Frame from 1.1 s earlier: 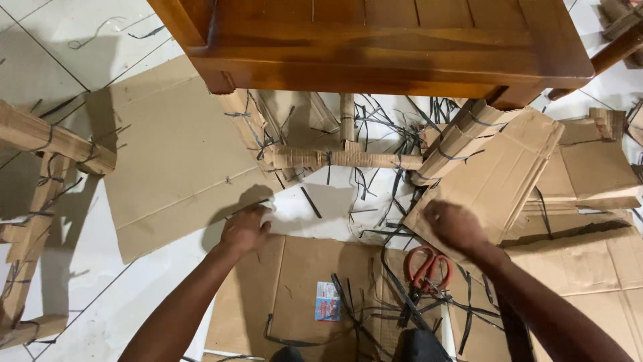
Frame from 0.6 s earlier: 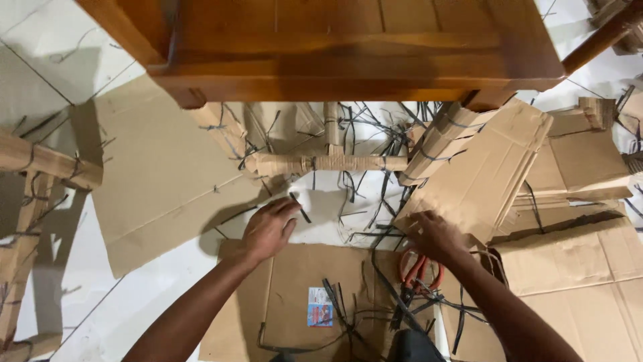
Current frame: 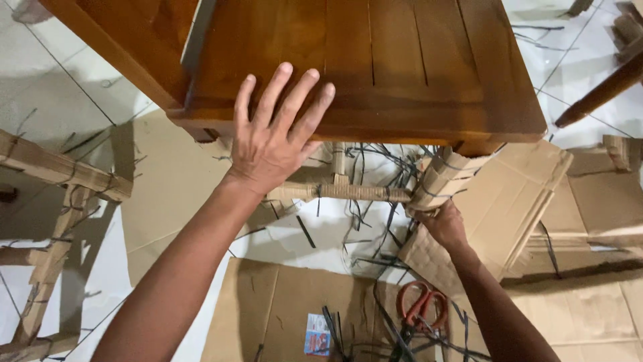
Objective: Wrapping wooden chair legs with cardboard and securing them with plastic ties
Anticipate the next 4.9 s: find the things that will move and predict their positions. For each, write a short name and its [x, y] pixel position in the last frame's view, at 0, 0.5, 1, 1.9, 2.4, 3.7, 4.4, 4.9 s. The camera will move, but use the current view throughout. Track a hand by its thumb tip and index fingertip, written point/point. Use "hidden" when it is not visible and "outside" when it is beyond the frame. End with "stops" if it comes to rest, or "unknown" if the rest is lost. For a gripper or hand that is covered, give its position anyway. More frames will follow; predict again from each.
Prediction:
wooden chair with cardboard-wrapped legs: [347, 80] [343, 66] [347, 54] [340, 74] [352, 74] [308, 90] [269, 93] [269, 93]
folded brown cardboard sheet: [492, 216] [487, 211] [483, 210] [455, 202] [401, 247] stops
left hand: [324, 135]/[329, 89] [309, 116]/[322, 71] [314, 104]/[319, 32] [297, 111]/[300, 84] [302, 126]/[303, 84] [203, 166]/[133, 126] [376, 335]/[364, 296] [438, 332]/[432, 317]
right hand: [416, 214]/[434, 201] [407, 209]/[426, 203] [450, 232]/[500, 229] [448, 231]/[458, 238] [502, 143]/[475, 138] [335, 246]/[349, 207] [377, 305]/[378, 282] [483, 328]/[493, 318]

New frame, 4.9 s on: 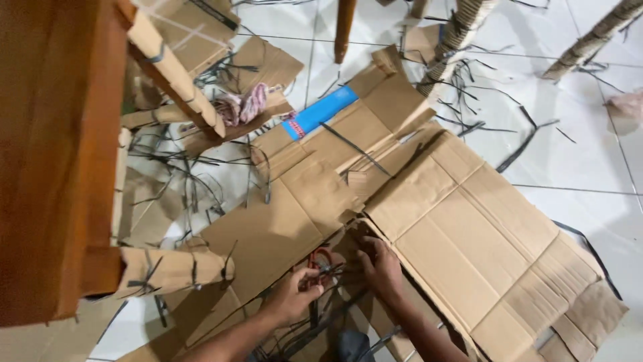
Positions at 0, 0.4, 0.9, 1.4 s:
left hand: [322, 285]/[319, 274] [310, 287]/[300, 271] [257, 304]/[251, 285] [222, 349]/[218, 337]
right hand: [360, 253]/[364, 239] [361, 235]/[371, 217] [337, 211]/[348, 187] [313, 234]/[326, 209]

